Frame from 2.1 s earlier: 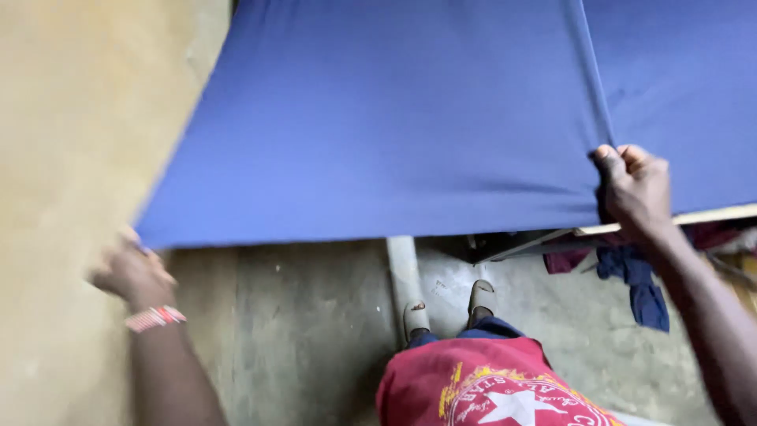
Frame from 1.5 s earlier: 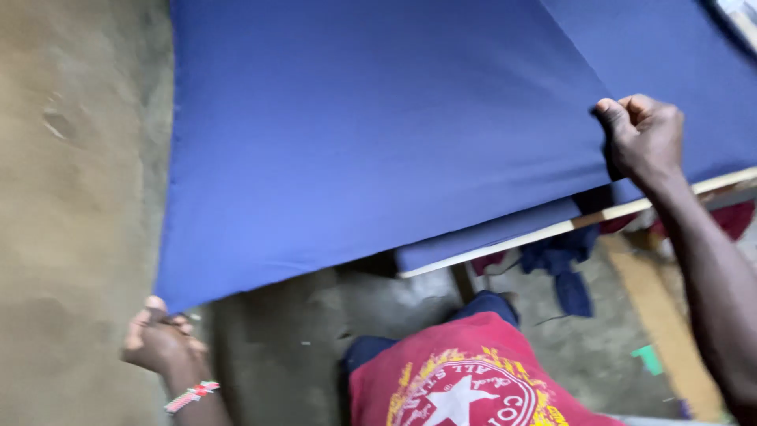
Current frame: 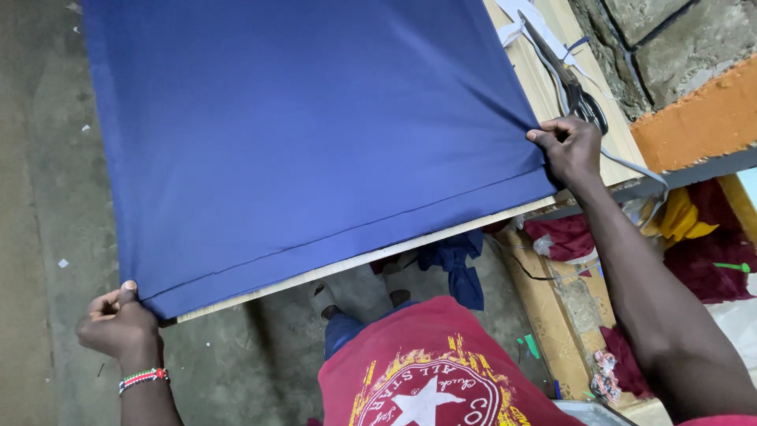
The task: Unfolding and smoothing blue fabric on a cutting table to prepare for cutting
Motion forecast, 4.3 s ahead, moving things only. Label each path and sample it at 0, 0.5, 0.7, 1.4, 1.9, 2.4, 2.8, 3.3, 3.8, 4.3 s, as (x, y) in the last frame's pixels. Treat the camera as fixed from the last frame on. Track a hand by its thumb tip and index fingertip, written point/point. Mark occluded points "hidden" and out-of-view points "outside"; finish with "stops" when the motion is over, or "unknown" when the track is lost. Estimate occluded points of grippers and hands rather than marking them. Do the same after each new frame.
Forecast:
blue fabric sheet: (307, 118) (309, 132) (305, 135) (314, 140) (312, 142) (332, 147) (337, 150) (333, 150) (331, 154) (318, 156)
left hand: (128, 283)/(127, 290) (136, 297)/(132, 307) (134, 299)/(131, 310) (135, 303)/(134, 318) (135, 306)/(133, 321) (134, 304)/(136, 311) (135, 305)/(138, 315) (136, 308)/(137, 318) (180, 244)/(157, 236) (460, 191)/(431, 142)
right hand: (529, 131)/(537, 125) (541, 150)/(551, 150) (541, 151)/(551, 150) (543, 151)/(551, 152) (542, 155)/(551, 156) (543, 155)/(553, 154) (545, 153)/(553, 152) (546, 153)/(554, 153) (546, 158)/(555, 157) (546, 166)/(556, 171)

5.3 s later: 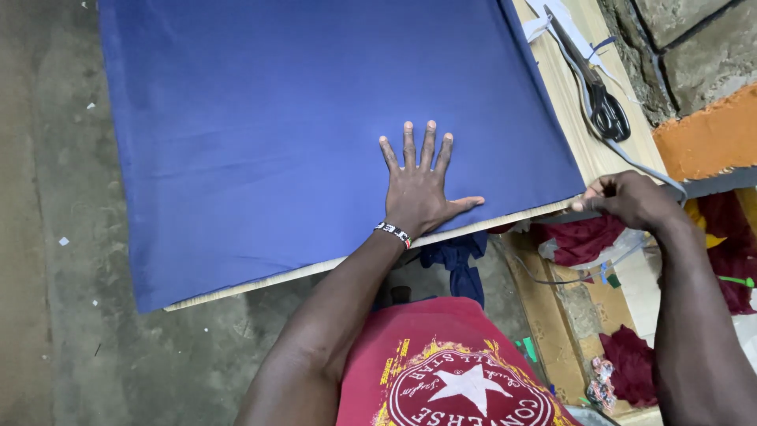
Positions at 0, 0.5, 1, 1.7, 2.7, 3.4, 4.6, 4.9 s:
left hand: (483, 201)/(451, 135) (485, 202)/(449, 136) (486, 200)/(450, 137) (199, 245)/(145, 228) (569, 63)/(513, 28) (548, 69)/(529, 20) (552, 56)/(527, 30) outside
right hand: (577, 202)/(585, 210) (456, 151)/(475, 105) (484, 143)/(517, 109) (485, 146)/(511, 110) (491, 157)/(515, 123) (534, 144)/(556, 109) outside outside

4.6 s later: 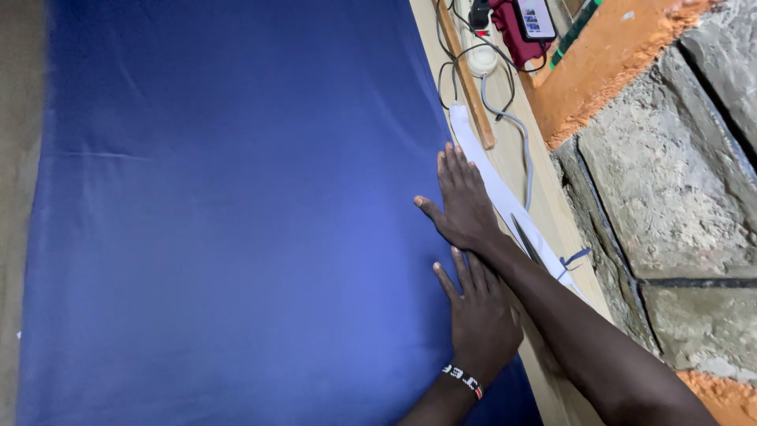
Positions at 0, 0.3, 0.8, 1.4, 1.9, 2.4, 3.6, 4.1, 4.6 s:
left hand: (510, 306)/(485, 264) (490, 254)/(479, 238) (453, 79)/(427, 50) (436, 85)/(428, 56) (444, 90)/(428, 60) (443, 96)/(427, 55) outside outside outside
right hand: (413, 198)/(438, 157) (420, 202)/(444, 159) (419, 200)/(442, 157) (392, 85)/(396, 80) (371, 8)/outside (407, 163)/(429, 120) (429, 222)/(450, 183) (461, 413)/(487, 387) unknown

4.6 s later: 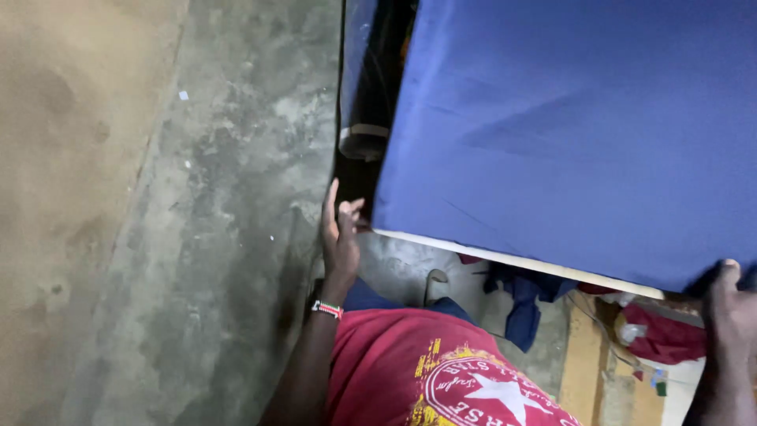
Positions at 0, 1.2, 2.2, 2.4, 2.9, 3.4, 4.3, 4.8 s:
blue fabric sheet: hidden (192, 78) (205, 137) (202, 121) (209, 104) (214, 116) (192, 103) (192, 83)
left hand: (342, 205)/(335, 182) (172, 211)/(178, 186) (80, 282)/(84, 277) (172, 240)/(167, 229) (170, 227)/(158, 216) (177, 249)/(183, 242) (227, 275)/(212, 271) (238, 258)/(214, 259)

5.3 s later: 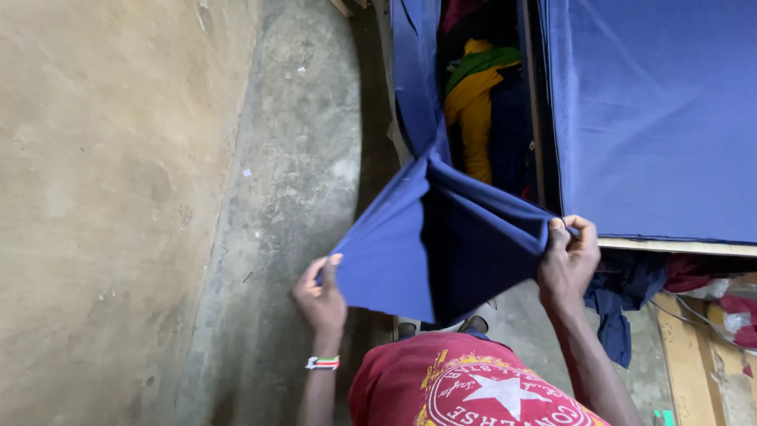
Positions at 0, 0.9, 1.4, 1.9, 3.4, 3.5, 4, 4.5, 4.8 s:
blue fabric sheet: (662, 118) (662, 118) (662, 118) (662, 118) (688, 91) (694, 93) (694, 124) (634, 145) (634, 145)
blue fabric sheet: (432, 195) (405, 182) (402, 185) (382, 175) (432, 12) (428, 3) outside (372, 32) (381, 86)
left hand: (338, 257)/(340, 258) (348, 276)/(349, 287) (422, 265)/(412, 279) (401, 270)/(388, 288) (437, 136)/(422, 145) (429, 133)/(416, 142) (402, 126)/(387, 135) (383, 147)/(369, 158) (405, 186)/(390, 198)
right hand: (560, 220)/(564, 225) (497, 285)/(493, 278) (478, 293)/(469, 281) (461, 276)/(451, 267) (571, 80)/(587, 48) (572, 92)/(582, 61) (562, 169)/(568, 150) (521, 175)/(576, 153) (492, 185)/(520, 146)

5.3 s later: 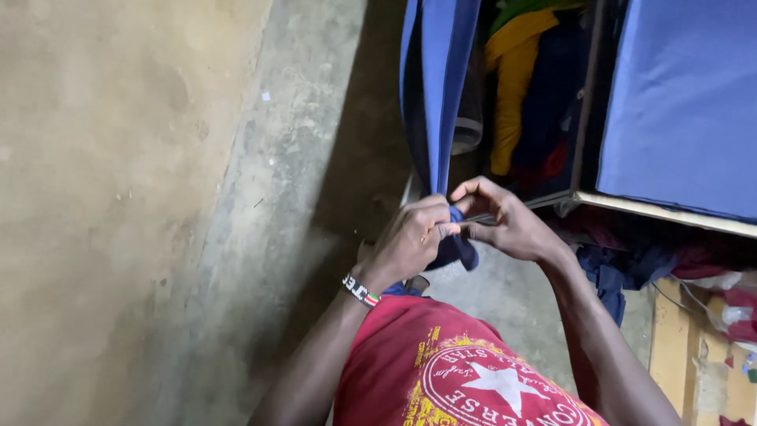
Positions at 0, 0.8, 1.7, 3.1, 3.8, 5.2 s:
blue fabric sheet: (438, 101) (358, 148) (347, 173) (366, 166) (353, 167) (348, 137)
left hand: (459, 223)/(439, 233) (373, 247)/(356, 256) (231, 209)/(242, 221) (204, 204)/(206, 209) (347, 241)/(342, 247) (351, 230)/(348, 239)
right hand: (458, 231)/(454, 204) (385, 265)/(390, 258) (499, 233)/(498, 239) (613, 281)/(609, 284) (393, 242)/(405, 239) (351, 247)/(358, 246)

